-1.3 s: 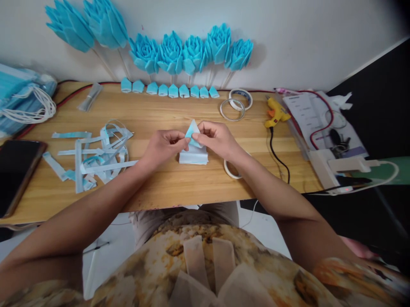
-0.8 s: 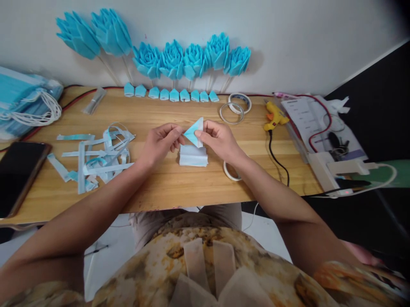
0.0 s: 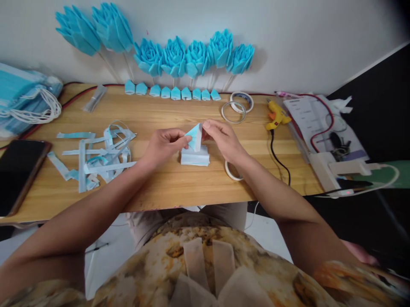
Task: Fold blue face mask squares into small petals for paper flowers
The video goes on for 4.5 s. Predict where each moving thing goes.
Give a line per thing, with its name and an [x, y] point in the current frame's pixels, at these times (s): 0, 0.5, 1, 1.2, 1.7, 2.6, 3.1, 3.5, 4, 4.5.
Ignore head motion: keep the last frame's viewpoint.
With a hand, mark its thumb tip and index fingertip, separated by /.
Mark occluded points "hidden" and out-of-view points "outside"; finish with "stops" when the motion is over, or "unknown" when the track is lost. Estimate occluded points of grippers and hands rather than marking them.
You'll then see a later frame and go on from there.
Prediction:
folded blue face mask piece: [195, 137] [195, 136] [189, 128] [189, 128] [189, 126] [191, 130] [193, 140] [192, 139] [193, 139] [192, 136]
left hand: [193, 138]/[186, 147] [195, 138]/[188, 146] [189, 130]/[183, 141] [189, 131]/[184, 142] [190, 133]/[185, 143] [194, 136]/[187, 145] [196, 144]/[188, 152] [197, 140]/[187, 147] [198, 138]/[188, 147] [194, 136]/[187, 146]
right hand: [201, 123]/[202, 136] [194, 137]/[203, 142] [196, 136]/[187, 132] [192, 139]/[189, 141] [194, 135]/[194, 136] [193, 136]/[189, 123] [193, 136]/[194, 136] [197, 135]/[188, 136] [198, 136]/[187, 135] [200, 125]/[198, 140]

